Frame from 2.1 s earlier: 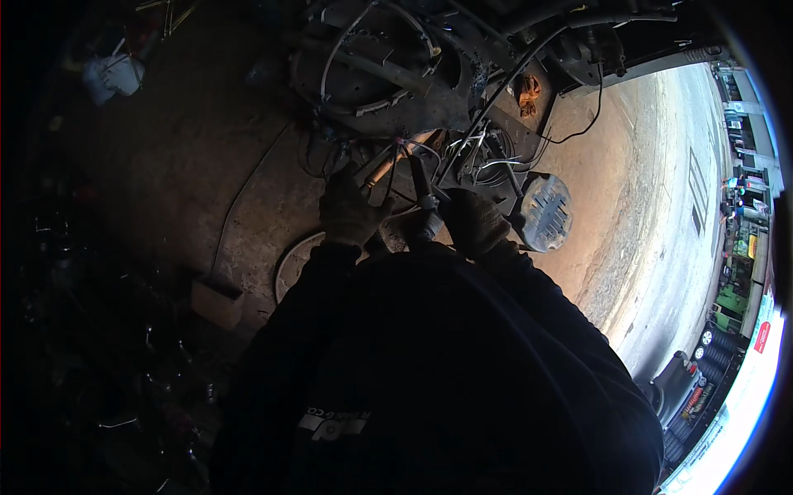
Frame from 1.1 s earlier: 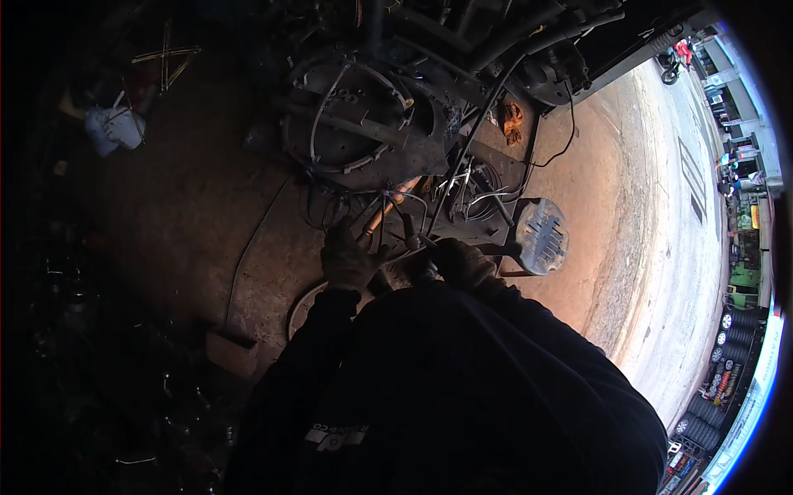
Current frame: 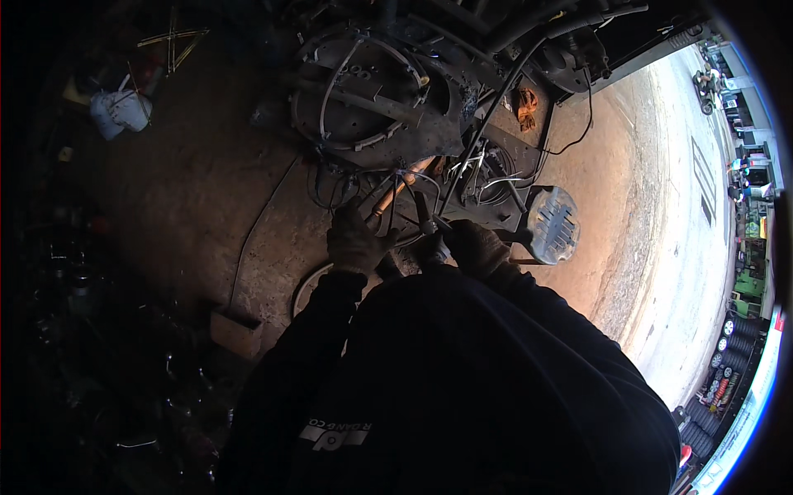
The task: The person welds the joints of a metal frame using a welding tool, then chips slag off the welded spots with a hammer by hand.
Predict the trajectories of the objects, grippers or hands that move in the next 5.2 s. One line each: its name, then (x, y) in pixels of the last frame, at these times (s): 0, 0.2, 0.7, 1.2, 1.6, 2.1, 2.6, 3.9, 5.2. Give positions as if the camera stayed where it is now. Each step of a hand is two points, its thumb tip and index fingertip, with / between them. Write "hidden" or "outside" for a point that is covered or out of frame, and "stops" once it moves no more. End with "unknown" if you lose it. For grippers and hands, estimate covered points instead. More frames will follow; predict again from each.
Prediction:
metal chipping hammer: (431, 218) (429, 217) (429, 213) (423, 209) (414, 201) (410, 197) (403, 204) (401, 206) (395, 209)
right hand: (441, 248)/(448, 234) (440, 246)/(447, 235) (438, 246)/(447, 233) (437, 235)/(440, 220) (433, 223)/(432, 210) (433, 225)/(432, 208) (425, 224)/(423, 213) (426, 227)/(426, 217) (420, 225)/(419, 218)

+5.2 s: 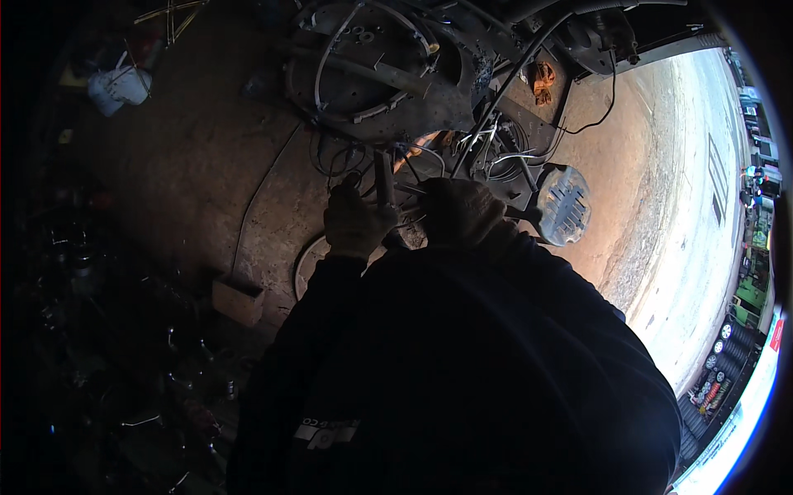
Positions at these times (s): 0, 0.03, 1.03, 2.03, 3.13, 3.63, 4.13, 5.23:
metal chipping hammer: (396, 186) (397, 185) (412, 164) (402, 168) (433, 159) (439, 165) (436, 161) (423, 160)
right hand: (423, 204)/(422, 196) (423, 202)/(422, 193) (429, 194)/(428, 186) (410, 182)/(410, 176) (438, 188)/(433, 181) (446, 194)/(435, 177) (439, 189)/(437, 174) (439, 189)/(437, 178)

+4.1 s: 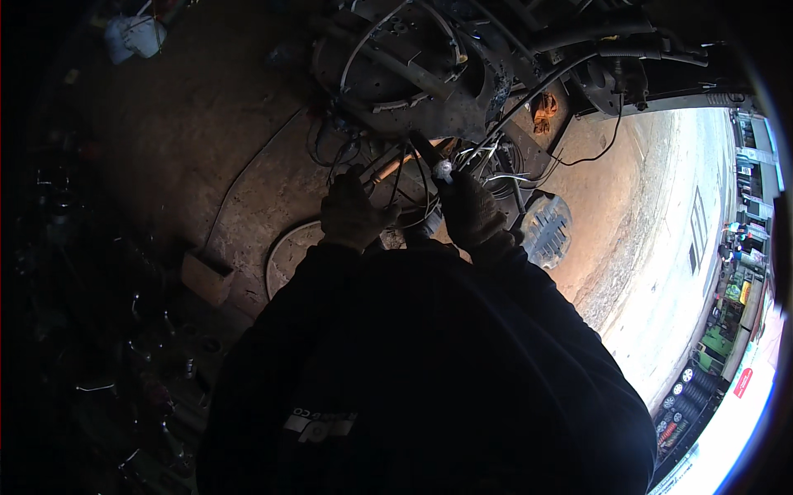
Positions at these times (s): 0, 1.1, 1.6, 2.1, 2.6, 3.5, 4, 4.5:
metal chipping hammer: (440, 166) (428, 163) (426, 164) (419, 182) (418, 177) (454, 152) (432, 173) (422, 172)
right hand: (438, 193)/(439, 179) (438, 193)/(438, 183) (436, 191)/(438, 184) (437, 197)/(436, 187) (436, 198)/(433, 186) (453, 180)/(454, 178) (435, 200)/(435, 182) (433, 203)/(433, 185)

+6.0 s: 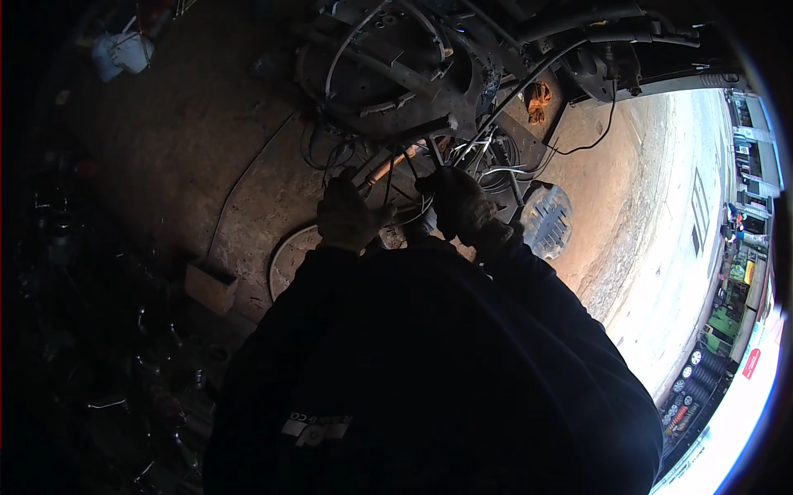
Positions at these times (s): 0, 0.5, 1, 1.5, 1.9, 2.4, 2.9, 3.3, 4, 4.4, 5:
metal chipping hammer: (431, 141) (442, 137) (446, 140) (440, 144) (422, 146) (421, 141) (421, 147) (432, 138) (422, 150) (447, 143) (508, 160)
left hand: (389, 208)/(351, 166) (389, 209)/(350, 167) (390, 208)/(351, 167) (389, 208)/(350, 166) (389, 208)/(351, 167) (391, 207)/(352, 166) (387, 207)/(350, 164) (388, 206)/(350, 163) (389, 207)/(350, 164) (388, 208)/(351, 166) (389, 211)/(334, 151)
right hand: (438, 184)/(427, 181) (438, 193)/(427, 176) (439, 205)/(425, 181) (439, 194)/(430, 177) (441, 184)/(430, 172) (440, 181)/(432, 169) (442, 180)/(433, 169) (446, 177)/(437, 164) (440, 180)/(440, 173) (455, 187)/(449, 171) (492, 186)/(489, 185)

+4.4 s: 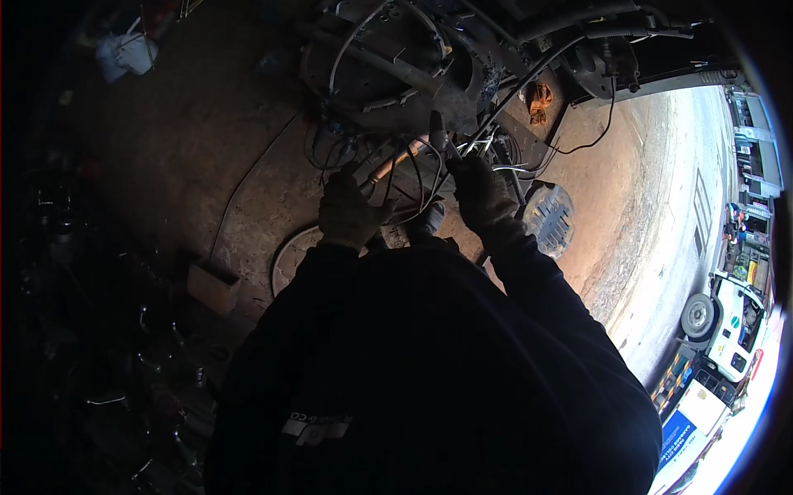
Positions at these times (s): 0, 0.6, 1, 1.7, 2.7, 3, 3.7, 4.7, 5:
metal chipping hammer: (444, 140) (505, 156) (491, 165) (481, 169) (468, 167) (435, 143) (427, 147) hidden hidden
curved metal rod frame: (390, 178) (392, 172) (413, 177) (406, 184) (378, 174) (376, 174) (378, 174) (377, 180) (377, 183)
left hand: (387, 206)/(350, 165) (388, 205)/(332, 145) (411, 209)/(344, 144) (412, 217)/(351, 150) (379, 203)/(351, 151) (373, 201)/(350, 148) (373, 203)/(349, 150) (378, 214)/(316, 158) (376, 218)/(312, 163)
right hand: (453, 183)/(446, 167) (490, 182)/(486, 181) (481, 187)/(477, 195) (470, 193)/(468, 200) (455, 211)/(458, 192) (432, 182)/(433, 175) (428, 184)/(430, 178) (449, 147)/(447, 135) (444, 138)/(444, 127)

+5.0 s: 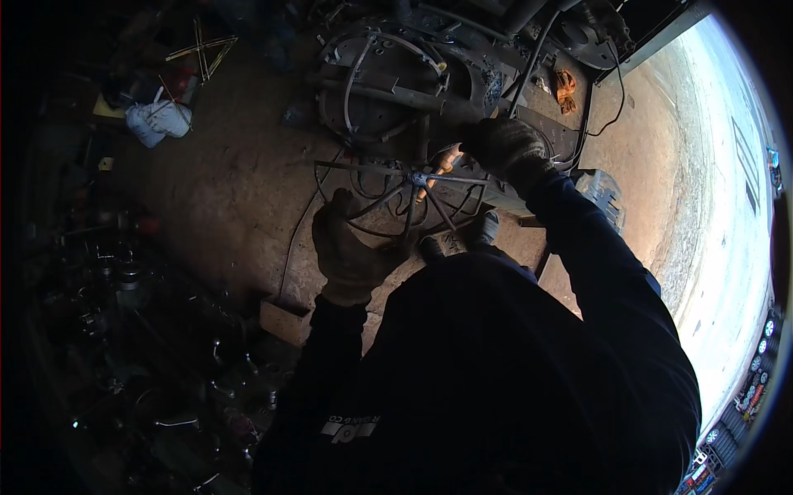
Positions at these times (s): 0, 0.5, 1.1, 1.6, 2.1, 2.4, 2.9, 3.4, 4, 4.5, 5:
curved metal rod frame: (404, 200) (408, 191) (409, 187) (409, 175) (416, 167) (423, 167) (455, 151) (456, 150) (396, 210) (389, 179) (380, 174)
left hand: (412, 231)/(342, 193) (421, 234)/(340, 182) (426, 232)/(345, 177) (413, 221)/(333, 170) (373, 191)/(354, 171) (380, 195)/(355, 161) (413, 208)/(404, 149) (416, 243)/(389, 179) (332, 175)/(357, 157) (261, 174)/(327, 149) (290, 210)/(338, 164)
right hand: (468, 147)/(466, 137) (483, 146)/(477, 138) (488, 152)/(487, 119) (492, 213)/(511, 161) (598, 159)/(569, 132) (578, 178)/(549, 144) (465, 210)/(449, 169) (410, 162)/(392, 151) (392, 129)/(412, 103) (432, 74)/(415, 84) (450, 79)/(432, 111)

